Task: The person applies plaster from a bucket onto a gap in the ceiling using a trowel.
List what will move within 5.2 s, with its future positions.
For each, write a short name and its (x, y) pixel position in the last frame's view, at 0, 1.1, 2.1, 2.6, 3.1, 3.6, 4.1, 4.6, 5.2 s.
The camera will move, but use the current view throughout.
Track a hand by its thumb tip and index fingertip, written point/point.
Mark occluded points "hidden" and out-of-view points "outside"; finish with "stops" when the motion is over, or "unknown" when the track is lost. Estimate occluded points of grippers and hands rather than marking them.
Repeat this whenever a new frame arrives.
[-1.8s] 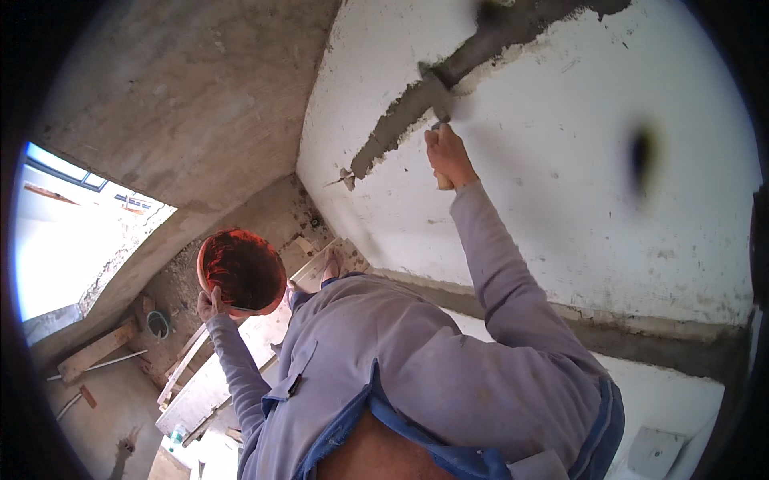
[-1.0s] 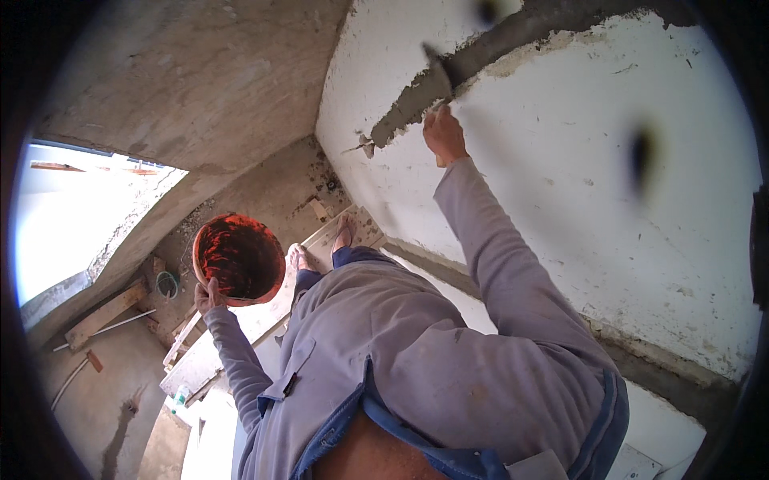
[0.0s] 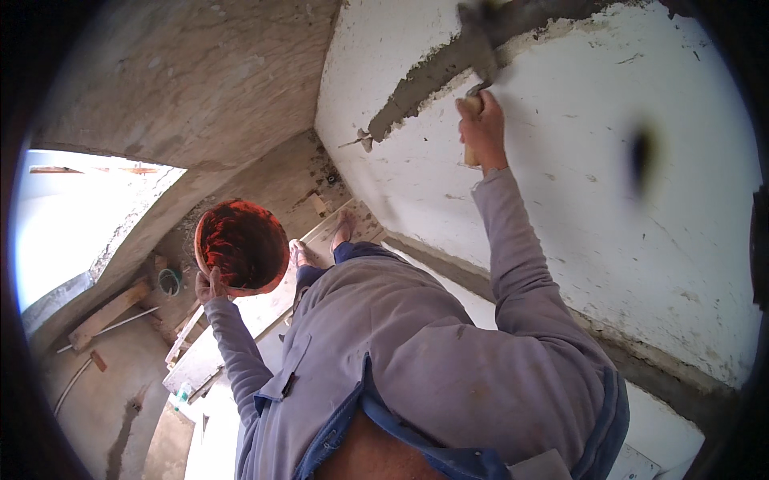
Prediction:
orange plastic bucket: (242, 247) (248, 247) (256, 228) (244, 234) (251, 222) (248, 215) (250, 220) (253, 226) (263, 215)
wooden-handled metal trowel: (483, 70) (503, 95) (673, 89) hidden hidden hidden hidden hidden hidden
left hand: (213, 266)/(214, 274) (221, 257)/(221, 266) (230, 235)/(229, 235) (220, 243)/(219, 240) (226, 230)/(225, 226) (224, 223)/(222, 223) (224, 231)/(223, 232) (229, 237)/(228, 237) (236, 226)/(234, 229)
right hand: (457, 102)/(468, 102) (488, 130)/(501, 132) (672, 128)/(670, 140) (730, 137)/(718, 148) unknown

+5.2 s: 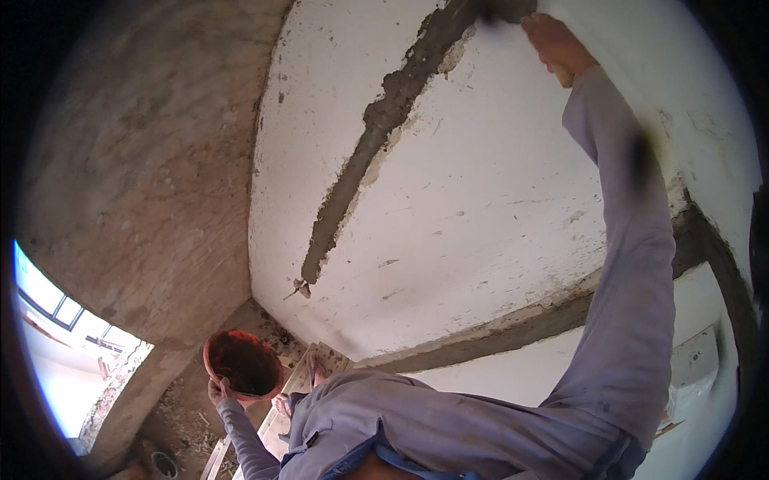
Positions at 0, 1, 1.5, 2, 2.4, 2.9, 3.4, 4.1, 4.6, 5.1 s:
orange plastic bucket: (243, 365) (229, 380) (229, 377) (230, 377) (226, 380) (226, 390) (225, 395) (228, 384) (217, 404) (212, 388)
wooden-handled metal trowel: (518, 10) (464, 40) (457, 40) (429, 79) (396, 134) (419, 115) (436, 112) (422, 123) (502, 13) (494, 7)
left hand: (222, 379)/(221, 382) (214, 395)/(212, 394) (214, 391)/(211, 389) (211, 390)/(212, 394) (208, 395)/(210, 401) (208, 408)/(209, 413) (208, 409)/(211, 416) (210, 398)/(212, 405) (204, 413)/(206, 421) (199, 402)/(200, 411)
right hand: (517, 35)/(515, 44) (480, 47)/(487, 50) (467, 72)/(469, 79) (429, 117)/(436, 122) (402, 158)/(408, 158) (429, 138)/(433, 140) (452, 133)/(460, 134) (441, 143)/(448, 143) (510, 44)/(510, 50) (504, 35)/(508, 39)

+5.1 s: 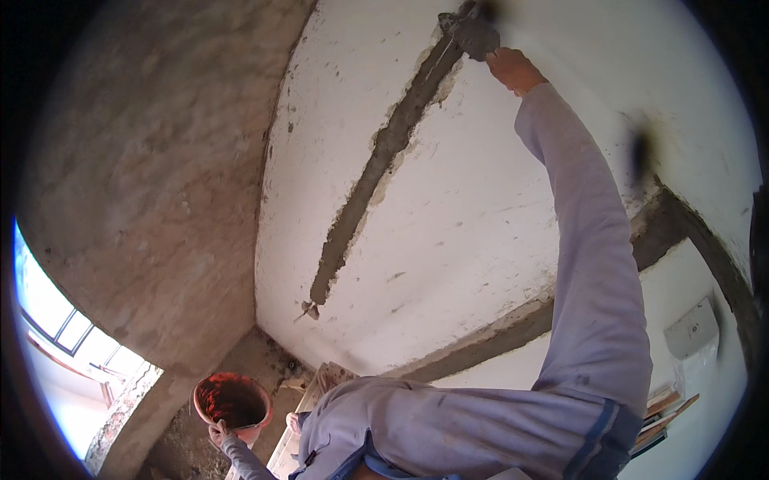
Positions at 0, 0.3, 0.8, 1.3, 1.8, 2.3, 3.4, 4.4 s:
orange plastic bucket: (232, 404) (242, 420) (237, 427) (246, 409) (261, 422) (284, 406) (297, 398) (295, 389)
wooden-handled metal trowel: (481, 43) (448, 108) (441, 119) (362, 247) (355, 292) (357, 285) (351, 256) (336, 278)
left hand: (220, 419)/(220, 427) (231, 433)/(232, 438) (223, 438)/(223, 443) (229, 430)/(231, 440) (247, 443)/(246, 451) (272, 427)/(267, 426) (288, 415)/(284, 415) (284, 406)/(281, 406)
right hand: (490, 67)/(493, 70) (453, 129)/(453, 138) (440, 145)/(439, 155) (365, 269)/(370, 271) (356, 310)/(360, 314) (359, 301)/(364, 307) (345, 278)/(347, 286) (339, 292)/(345, 297)

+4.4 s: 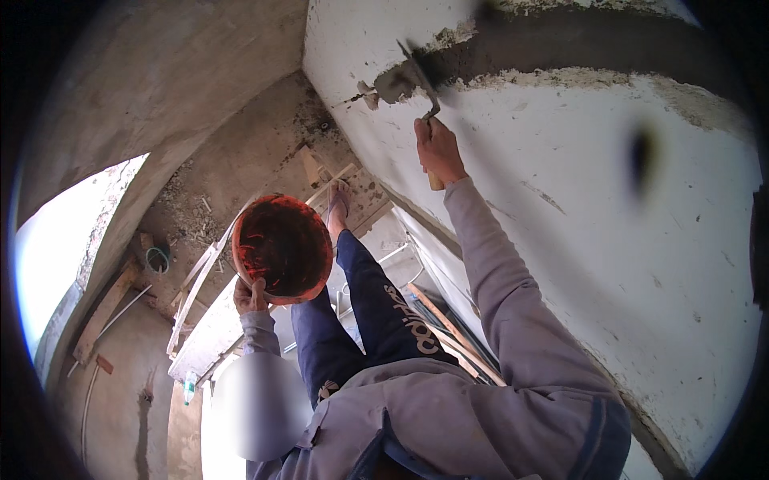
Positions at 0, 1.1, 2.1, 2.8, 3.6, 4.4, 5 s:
orange plastic bucket: (282, 248) (251, 281) (244, 277) (243, 277) (243, 311) (245, 324) (249, 322)
wooden-handled metal trowel: (429, 92) (471, 67) (616, 71) (592, 51) (594, 44) (510, 45) (477, 49)
left hand: (259, 279)/(256, 273) (228, 313)/(224, 316) (224, 316)/(219, 320) (221, 312)/(217, 317) (225, 342)/(222, 348) (232, 357)/(228, 356) (236, 363)/(232, 361)
right hand: (421, 123)/(426, 133) (445, 105)/(451, 116) (566, 104)/(558, 114) (545, 97)/(542, 113) (541, 85)/(540, 102) (476, 76)/(472, 93) (453, 74)/(451, 97)

